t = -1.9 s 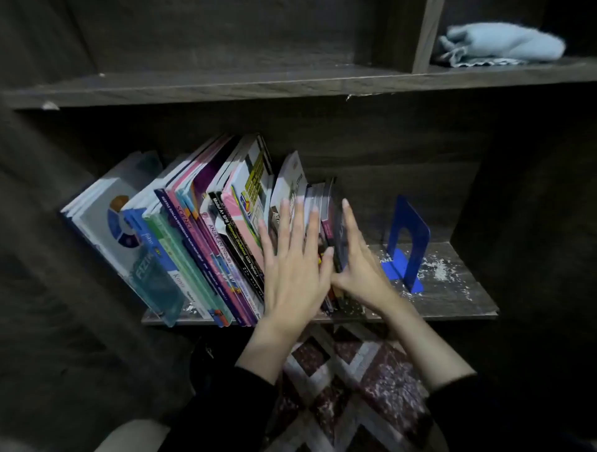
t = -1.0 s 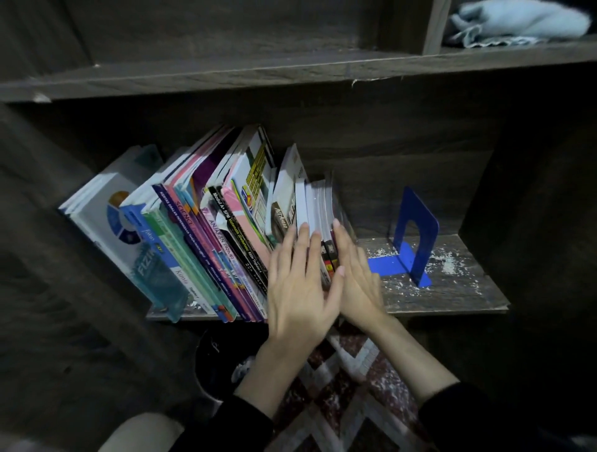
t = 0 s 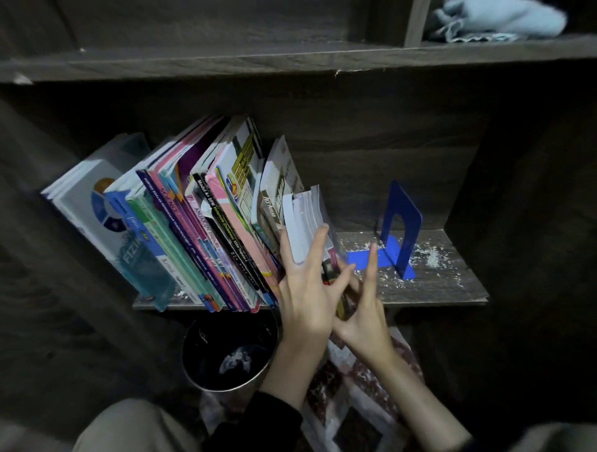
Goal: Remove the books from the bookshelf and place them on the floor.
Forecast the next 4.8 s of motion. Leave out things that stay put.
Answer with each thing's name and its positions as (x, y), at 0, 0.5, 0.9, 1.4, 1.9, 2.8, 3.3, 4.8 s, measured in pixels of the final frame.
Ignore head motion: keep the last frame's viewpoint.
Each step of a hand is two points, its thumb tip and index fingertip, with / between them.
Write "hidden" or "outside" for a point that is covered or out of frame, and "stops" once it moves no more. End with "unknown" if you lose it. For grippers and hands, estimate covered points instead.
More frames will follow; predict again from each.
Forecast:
bunch of small paperbacks with Cerita Hantu Thailand cover: (319, 247) (318, 265) (313, 264) (344, 324) (369, 449) (349, 419) (348, 416) (338, 415)
bunch of books with Ekonomi Malaysia cover: (277, 205) (277, 205) (277, 205) (277, 205) (277, 205) (277, 205) (277, 205) (305, 221)
left hand: (358, 261)/(330, 217) (331, 292)/(328, 260) (321, 300)/(314, 273) (288, 287)/(268, 264) (319, 365)/(330, 360) (349, 397)/(334, 372) (344, 392)/(330, 384) (272, 238)/(264, 182)
right hand: (311, 305)/(375, 243) (328, 228)/(364, 185) (334, 253)/(300, 204) (341, 264)/(366, 192) (366, 390)/(362, 352) (351, 406)/(358, 372) (344, 396)/(361, 366) (306, 236)/(294, 173)

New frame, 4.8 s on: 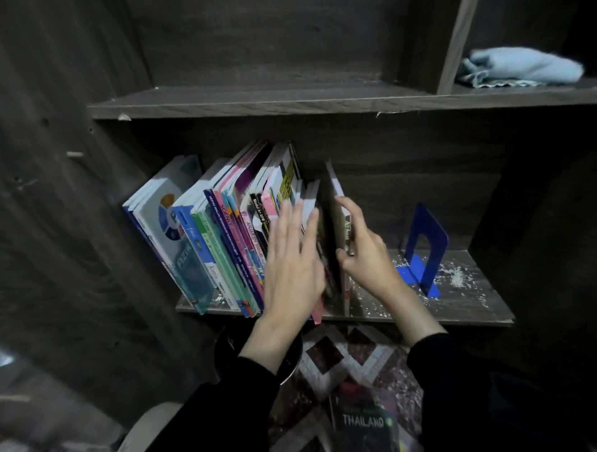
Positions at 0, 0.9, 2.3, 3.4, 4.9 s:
bunch of books with Ekonomi Malaysia cover: (336, 238) (338, 236) (330, 242) (334, 250) (387, 349)
left hand: (312, 251)/(309, 202) (330, 266)/(324, 228) (339, 262)/(315, 229) (330, 270)/(307, 222) (329, 303)/(318, 262)
right hand: (342, 251)/(334, 195) (345, 251)/(343, 191) (353, 258)/(332, 196) (348, 243)/(359, 192) (387, 322)/(391, 267)

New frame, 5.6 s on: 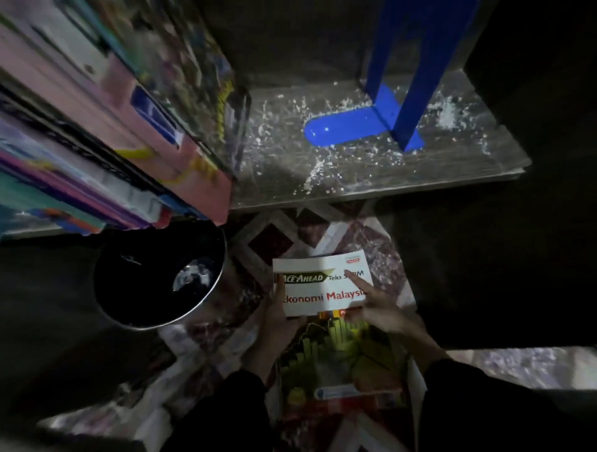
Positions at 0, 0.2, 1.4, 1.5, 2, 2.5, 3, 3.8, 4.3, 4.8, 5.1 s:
bunch of books with Ekonomi Malaysia cover: (334, 331) (327, 309) (283, 376) stops
bunch of books with Newsflash comic and pink workbook: (154, 116) (154, 116) (154, 116) (154, 116) (158, 53) (136, 45) (114, 39) (141, 49) (134, 76) (110, 85) (100, 78)
left hand: (302, 324)/(281, 278) (305, 300)/(283, 261) (227, 226)/(222, 197) (111, 151)/(109, 132) unknown
right hand: (355, 321)/(345, 274) (348, 309)/(344, 265) (308, 240)/(291, 241) (253, 192)/(227, 184) outside (45, 154)/outside outside/(64, 24) (192, 173)/(201, 46) outside (132, 61)/outside (121, 24)/outside

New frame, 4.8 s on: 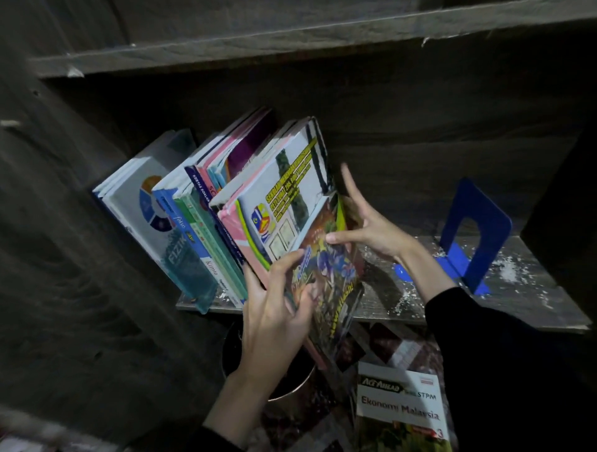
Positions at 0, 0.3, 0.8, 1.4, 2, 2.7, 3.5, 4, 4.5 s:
bunch of books with Newsflash comic and pink workbook: (300, 242) (312, 247) (396, 352) outside (406, 436) (401, 429) (368, 425) stops
bunch of books with black Hot Tips cover: (229, 172) (229, 172) (229, 172) (229, 172) (229, 172) (229, 172) (229, 172) (241, 219) (241, 221)
left hand: (313, 286)/(304, 250) (321, 263)/(326, 216) (355, 272)/(339, 193) outside/(380, 449) (390, 423)/(374, 378) (395, 418)/(370, 377) (281, 253)/(281, 229) (254, 209)/(218, 154) (258, 218)/(216, 150)
right hand: (327, 242)/(341, 165) (335, 236)/(355, 167) (411, 297)/(422, 228) outside/(435, 448) (413, 430)/(420, 387) (406, 422)/(423, 385) (322, 258)/(308, 237) (258, 254)/(278, 172) (250, 249)/(276, 146)

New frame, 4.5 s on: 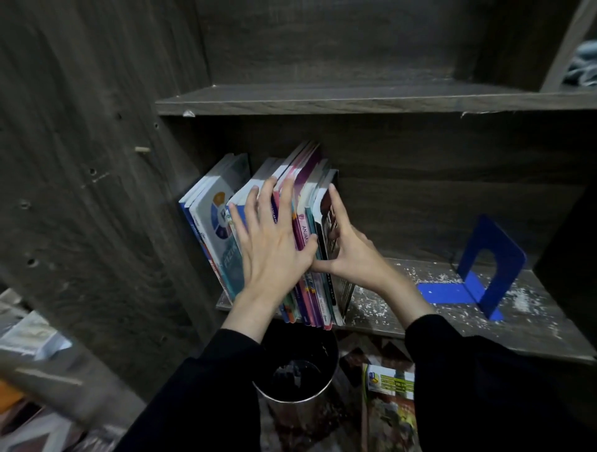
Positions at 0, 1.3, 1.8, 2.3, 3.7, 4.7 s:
bunch of books with black Hot Tips cover: (319, 238) (330, 233) (344, 236) (321, 258) outside (418, 432)
left hand: (310, 235)/(286, 178) (339, 232)/(330, 185) (348, 259)/(342, 213) (314, 278)/(297, 232) (392, 444)/(406, 401) (384, 374)/(374, 353)
right hand: (302, 260)/(333, 179) (319, 276)/(372, 208) (360, 240)/(392, 196) (345, 229)/(354, 159) (476, 438)/(450, 400) (443, 388)/(437, 368)

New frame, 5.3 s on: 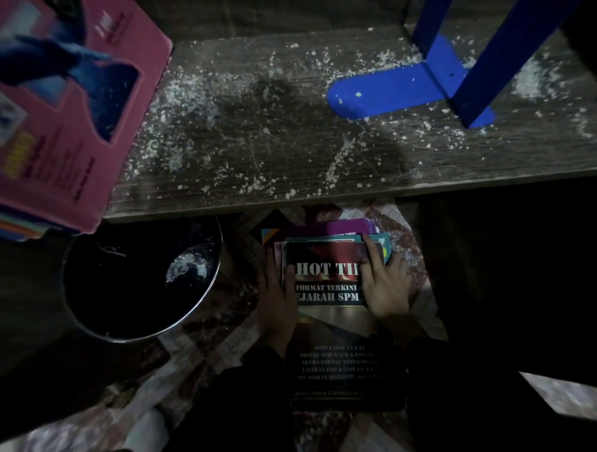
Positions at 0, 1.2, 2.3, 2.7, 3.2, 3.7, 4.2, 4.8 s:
bunch of books with black Hot Tips cover: (336, 312) (351, 318) (408, 306) (408, 311) hidden hidden hidden hidden
bunch of textbooks with pink Science cover: (70, 107) (70, 107) (70, 107) (70, 107) (70, 107) outside outside outside
left hand: (291, 268)/(269, 247) (299, 278)/(315, 279) (353, 265)/(314, 251) (363, 277)/(351, 248) unknown
right hand: (364, 260)/(367, 236) (370, 283)/(393, 238) (421, 265)/(439, 231) (407, 279)/(418, 259) unknown

